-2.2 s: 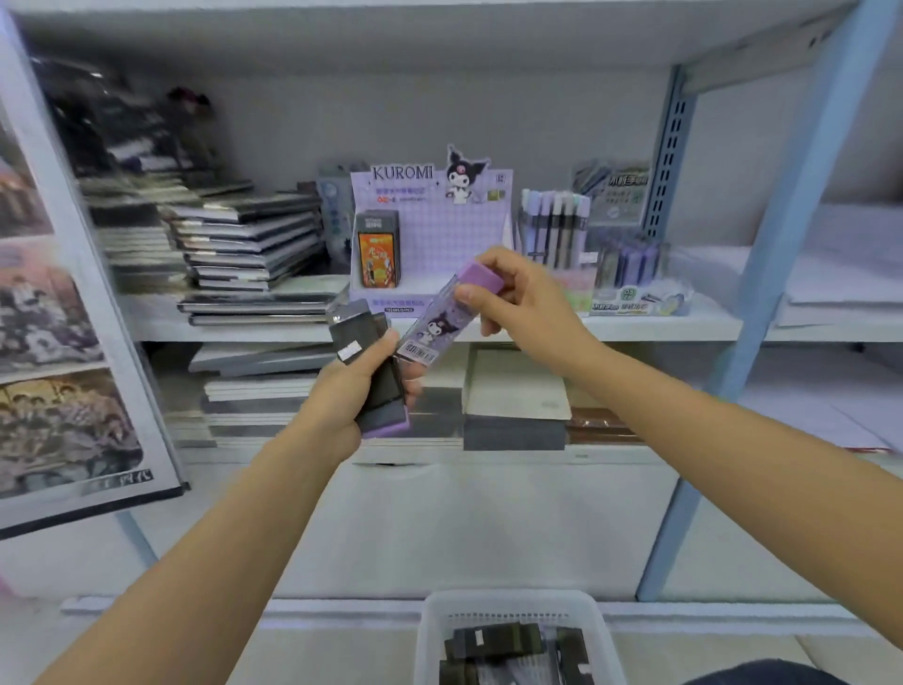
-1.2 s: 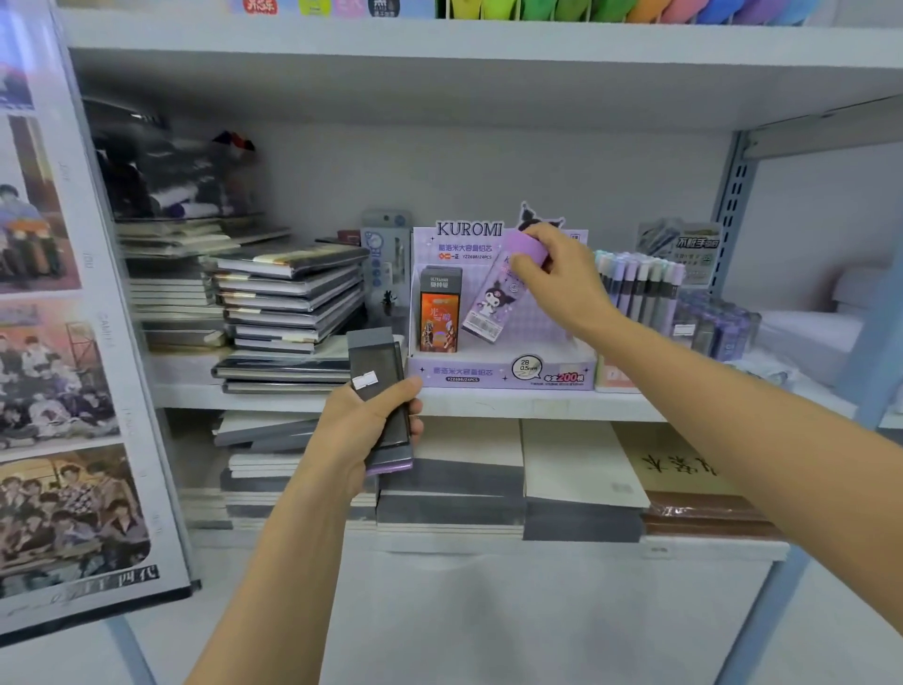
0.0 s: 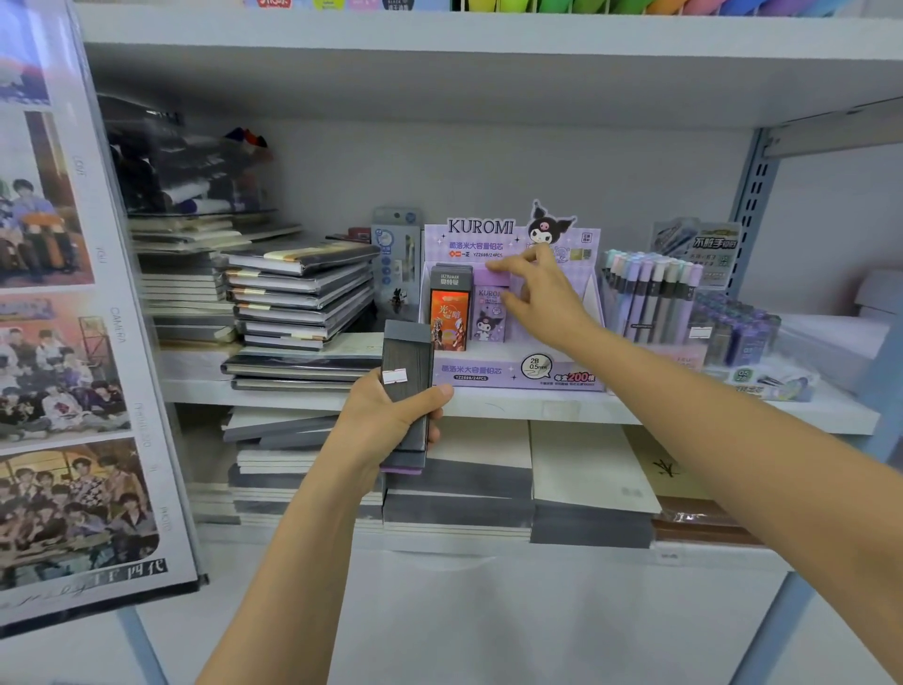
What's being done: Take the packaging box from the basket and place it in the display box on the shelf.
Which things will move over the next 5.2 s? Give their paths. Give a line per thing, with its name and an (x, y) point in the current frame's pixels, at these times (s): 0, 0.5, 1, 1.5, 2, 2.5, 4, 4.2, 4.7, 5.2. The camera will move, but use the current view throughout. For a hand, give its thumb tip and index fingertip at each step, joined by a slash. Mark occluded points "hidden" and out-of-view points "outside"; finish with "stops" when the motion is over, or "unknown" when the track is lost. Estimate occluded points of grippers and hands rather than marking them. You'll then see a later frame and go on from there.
black holographic lead box: (406, 388) (470, 404) (497, 381) (515, 367) (496, 365) (456, 306) stops
black holographic lead box: hidden hidden (482, 427) (502, 451) (443, 416) (371, 402) (503, 385) (517, 376) (541, 381) (573, 291)
purple Kuromi lead box: hidden hidden hidden hidden hidden hidden (414, 407) (427, 401) (444, 388) (456, 384)
left hand: (452, 386)/(435, 389) (514, 416)/(489, 416) (487, 396)/(478, 395) (477, 344)/(496, 380) (465, 381)/(453, 381) (386, 380)/(396, 376) (454, 369)/(448, 369) (414, 324)/(461, 356) (484, 365)/(469, 353) (477, 372)/(470, 352)
right hand: (502, 292)/(492, 262) (466, 363)/(469, 346) (522, 358)/(508, 312) (538, 315)/(547, 337) (498, 319)/(491, 327) (465, 281)/(463, 272) (502, 360)/(482, 332) (512, 367)/(497, 341) (530, 342)/(522, 384) (567, 249)/(570, 235)

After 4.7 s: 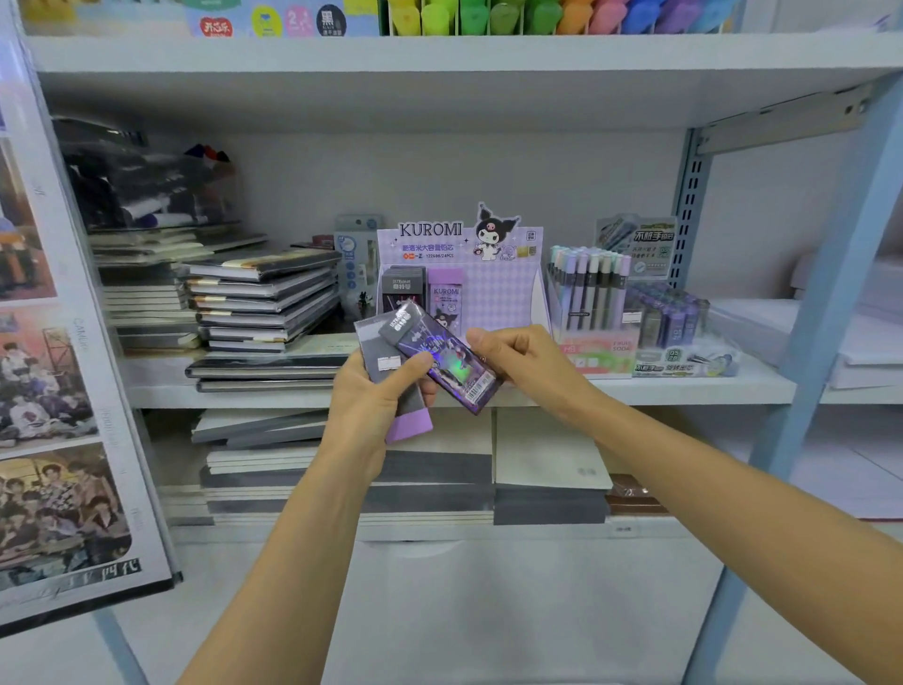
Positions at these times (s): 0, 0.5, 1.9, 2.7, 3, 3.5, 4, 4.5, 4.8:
black holographic lead box: (443, 356) (496, 284) (481, 302) (481, 314) stops
purple Kuromi lead box: (394, 379) (407, 375) (409, 369) (443, 351) (430, 347) (465, 344) (449, 288) (443, 299) (443, 303)
left hand: (430, 355)/(417, 345) (425, 363)/(420, 345) (426, 361)/(424, 343) (406, 327)/(429, 342) (426, 355)/(431, 362) (449, 374)/(430, 336) (438, 406)/(430, 340) stops
right hand: (468, 332)/(467, 371) (502, 246)/(504, 233) (481, 266)/(478, 248) (473, 351)/(455, 331) (469, 351)/(458, 358) (466, 315)/(459, 299) (459, 271)/(458, 258) (451, 280)/(442, 256) (453, 294)/(441, 268)

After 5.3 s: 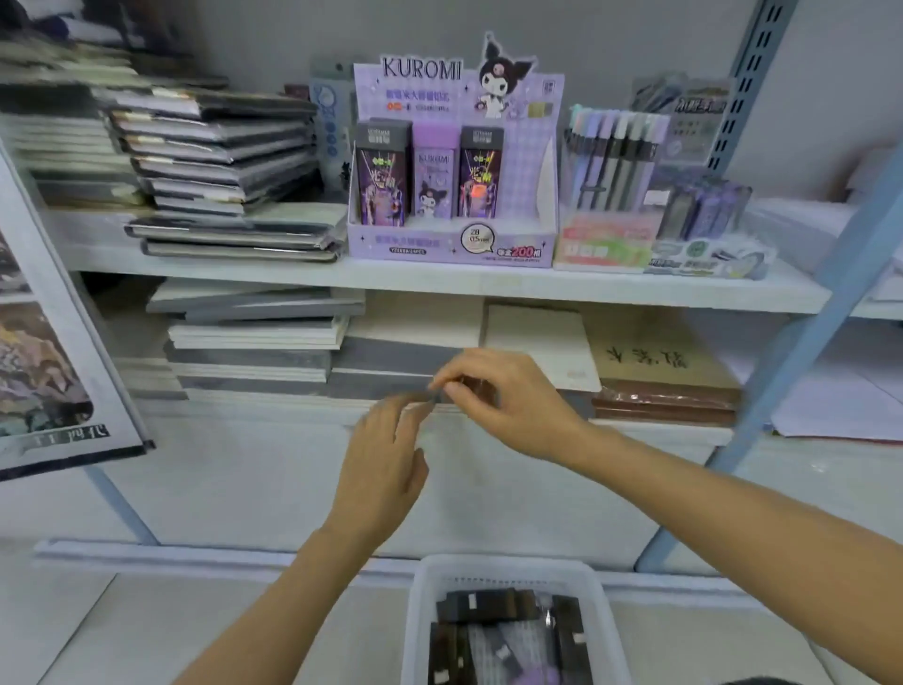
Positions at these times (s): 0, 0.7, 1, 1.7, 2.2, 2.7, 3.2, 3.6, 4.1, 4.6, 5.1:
black holographic lead box: (446, 655) (447, 670) (443, 679) (465, 606) (480, 540) (491, 492) (466, 447) (493, 378) (521, 98) (475, 133) (472, 133)
black holographic lead box: hidden hidden hidden hidden (452, 554) (398, 499) (376, 449) (390, 408) (382, 300) (389, 244) (398, 247)
left hand: (412, 456)/(427, 412) (432, 670)/(422, 611) (432, 674)/(426, 624) (463, 583)/(467, 582) (468, 534)/(462, 528) (427, 465)/(420, 476) (417, 420)/(413, 436) (436, 374)/(422, 377) (425, 271)/(406, 279) (428, 227)/(410, 228) (437, 240)/(417, 234)
right hand: (448, 381)/(433, 386) (446, 664)/(466, 632) (440, 672)/(460, 663) (465, 605)/(463, 591) (479, 552)/(465, 527) (501, 470)/(476, 460) (483, 401)/(475, 376) (480, 301)/(489, 308) (558, 103)/(558, 93) (501, 131)/(500, 125) (492, 135)/(493, 115)

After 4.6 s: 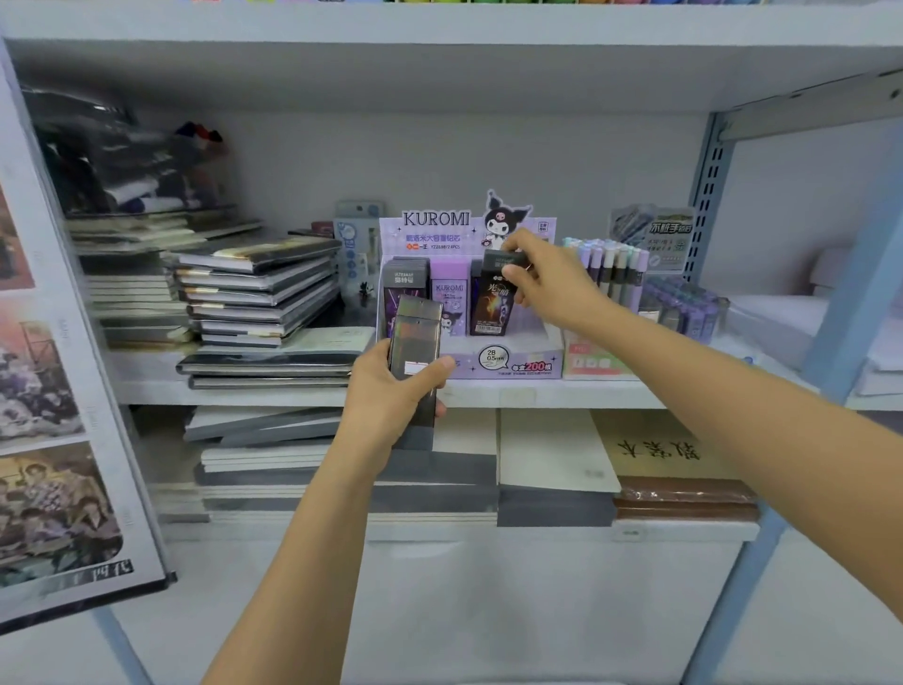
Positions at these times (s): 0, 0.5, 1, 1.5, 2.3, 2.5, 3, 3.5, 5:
black holographic lead box: (416, 370) (426, 372) (430, 376) (439, 379) (475, 344) (466, 336) (487, 383) (503, 288) (497, 293)
black holographic lead box: hidden hidden hidden hidden (398, 363) (405, 353) (430, 356) (401, 350) (467, 365)
left hand: (451, 355)/(435, 354) (460, 366)/(441, 359) (461, 371)/(440, 364) (470, 376)/(448, 368) (423, 326)/(431, 345) (444, 346)/(433, 340) (466, 372)/(454, 352) (425, 363)/(417, 336) (456, 385)/(450, 371)
right hand: (506, 265)/(505, 259) (499, 267)/(498, 252) (496, 273)/(494, 261) (460, 283)/(465, 254) (478, 354)/(468, 322) (490, 332)/(473, 356) (470, 333)/(458, 295) (520, 261)/(517, 245) (486, 319)/(481, 293)

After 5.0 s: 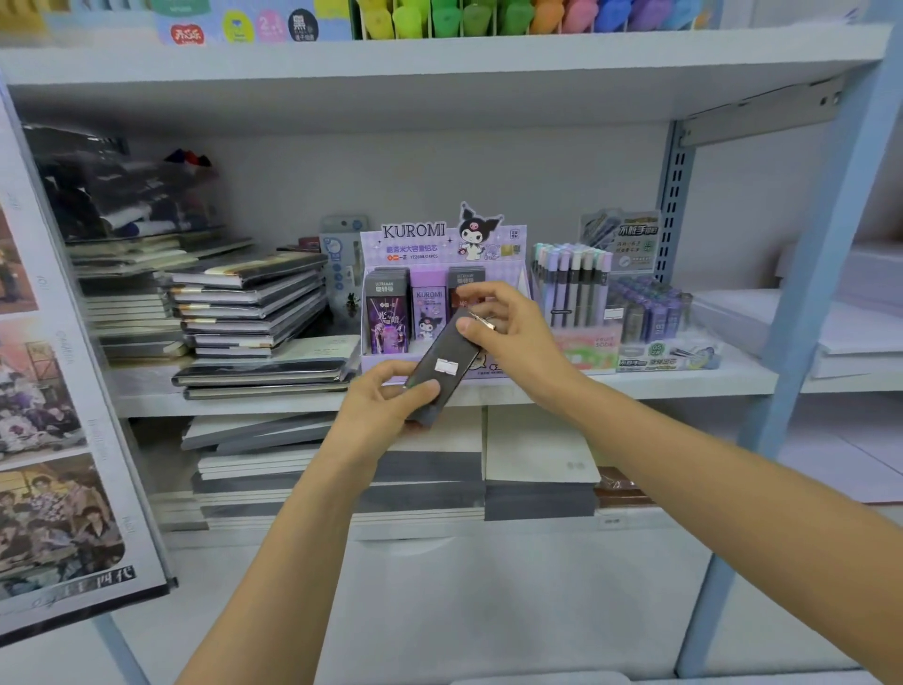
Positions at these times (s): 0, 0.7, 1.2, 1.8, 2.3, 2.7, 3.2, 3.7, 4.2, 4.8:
black holographic lead box: (446, 366) (440, 349) (476, 323) (467, 303) stops
left hand: (435, 384)/(430, 372) (428, 359)/(436, 361) (453, 378)/(439, 337) (445, 404)/(433, 344) (447, 408)/(433, 344) (447, 409)/(435, 345) (447, 408)/(434, 345) (447, 408)/(434, 344) (442, 540)/(442, 510) outside
right hand: (461, 322)/(456, 298) (463, 350)/(457, 356) (476, 303)/(475, 280) (467, 284)/(465, 268) (469, 279)/(462, 259) (467, 281)/(456, 253) (476, 273)/(467, 263) (481, 302)/(464, 258) (476, 531)/(455, 525) outside

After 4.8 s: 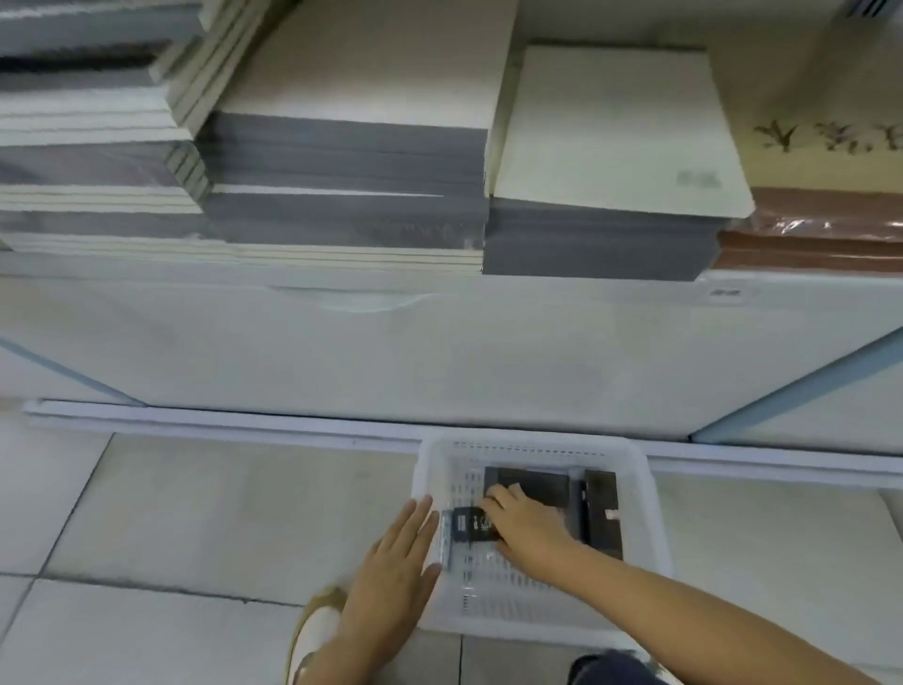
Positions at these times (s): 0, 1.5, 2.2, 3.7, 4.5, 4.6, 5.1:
black holographic lead box: (481, 524) (403, 550) (447, 548) (777, 496) hidden hidden hidden
light blue lead tube: (446, 540) (451, 548) (470, 528) (794, 346) hidden hidden hidden
lavender lead tube: hidden (543, 473) (538, 474) (811, 310) hidden hidden outside
black lead box with white sticker: (528, 486) (528, 486) (525, 495) outside hidden hidden hidden
left hand: (442, 550)/(435, 494) (423, 525)/(415, 513) (484, 533)/(468, 516) (862, 364)/(747, 309) unknown
right hand: (501, 536)/(478, 493) (441, 531)/(445, 513) (546, 486)/(541, 470) (896, 240)/(844, 184) unknown

